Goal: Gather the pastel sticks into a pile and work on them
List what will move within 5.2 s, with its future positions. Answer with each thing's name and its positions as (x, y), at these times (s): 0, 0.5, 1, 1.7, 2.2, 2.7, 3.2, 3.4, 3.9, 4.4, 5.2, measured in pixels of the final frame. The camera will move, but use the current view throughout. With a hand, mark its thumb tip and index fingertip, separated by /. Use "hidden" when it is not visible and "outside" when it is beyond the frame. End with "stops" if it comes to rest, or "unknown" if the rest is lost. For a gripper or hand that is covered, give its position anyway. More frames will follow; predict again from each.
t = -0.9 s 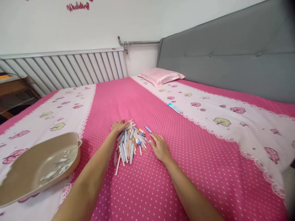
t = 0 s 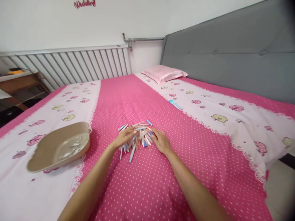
left hand: (138, 132)/(141, 133) (121, 137)/(121, 135) (141, 134)/(142, 129) (140, 133)/(142, 129) (138, 131)/(143, 129) (147, 141)/(154, 142) (147, 139)/(151, 140) (149, 139)/(150, 141) (148, 140)/(149, 141) (146, 135)/(150, 136) (140, 124)/(140, 122)
right hand: (153, 135)/(150, 129) (157, 144)/(154, 136) (156, 144)/(154, 134) (156, 143)/(156, 133) (157, 145)/(153, 139) (157, 147)/(158, 135) (165, 142)/(162, 139) stops

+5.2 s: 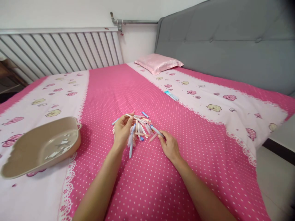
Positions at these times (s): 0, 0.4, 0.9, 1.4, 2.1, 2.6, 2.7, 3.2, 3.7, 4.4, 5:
thin white pen refill: (132, 117) (134, 118) (139, 121) (143, 123) (151, 125) (154, 120) stops
left hand: (135, 116)/(135, 115) (137, 117)/(136, 117) (142, 120)/(142, 119) (144, 121)/(143, 121) (151, 128)/(151, 121) (134, 128)/(135, 128) (130, 128)/(132, 129) (119, 132)/(120, 133) (115, 131)/(115, 133) (116, 126)/(119, 123) (118, 124)/(116, 125)

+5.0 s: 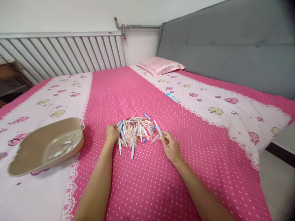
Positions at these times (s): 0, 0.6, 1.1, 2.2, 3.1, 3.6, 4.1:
blue pen upper barrel: (119, 123) (118, 117) (136, 120) (143, 124) (146, 127) stops
left hand: (120, 125)/(119, 126) (119, 120)/(120, 120) (140, 123)/(139, 123) (151, 127)/(147, 127) (153, 129)/(149, 130) (153, 130)/(151, 131) (154, 130)/(152, 134)

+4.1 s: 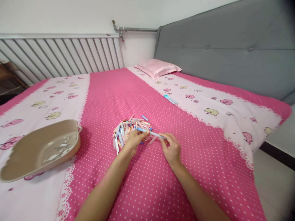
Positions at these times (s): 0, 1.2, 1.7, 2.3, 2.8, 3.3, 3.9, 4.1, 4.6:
left hand: (152, 131)/(150, 135) (149, 131)/(147, 133) (149, 131)/(148, 133) (149, 131)/(147, 133) (149, 131)/(148, 133) (149, 130)/(147, 134) (149, 130)/(148, 135) (151, 131)/(149, 135) (139, 141)/(144, 141)

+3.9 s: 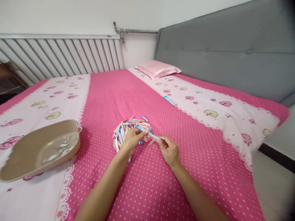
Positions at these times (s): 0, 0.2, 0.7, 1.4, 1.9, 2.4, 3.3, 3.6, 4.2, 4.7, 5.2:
blue pen upper barrel: (142, 129) (143, 129) (147, 127) (149, 125) (145, 128) stops
small blue pen topper: (142, 142) (142, 142) (142, 142) (140, 130) (130, 120) (135, 122) (136, 122) (136, 122) (138, 124) stops
left hand: (150, 131)/(148, 136) (151, 132)/(150, 136) (139, 142)/(145, 142) (141, 133)/(142, 130) (134, 123)/(132, 120) (139, 124)/(137, 121) (139, 124)/(138, 122) (139, 124)/(138, 122) (141, 126)/(141, 122) (141, 126)/(141, 122) (142, 126)/(140, 119)

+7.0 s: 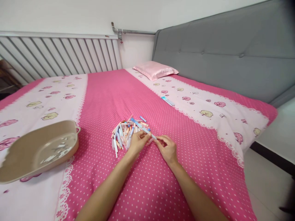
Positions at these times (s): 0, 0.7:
left hand: (154, 134)/(152, 137) (158, 138)/(158, 138)

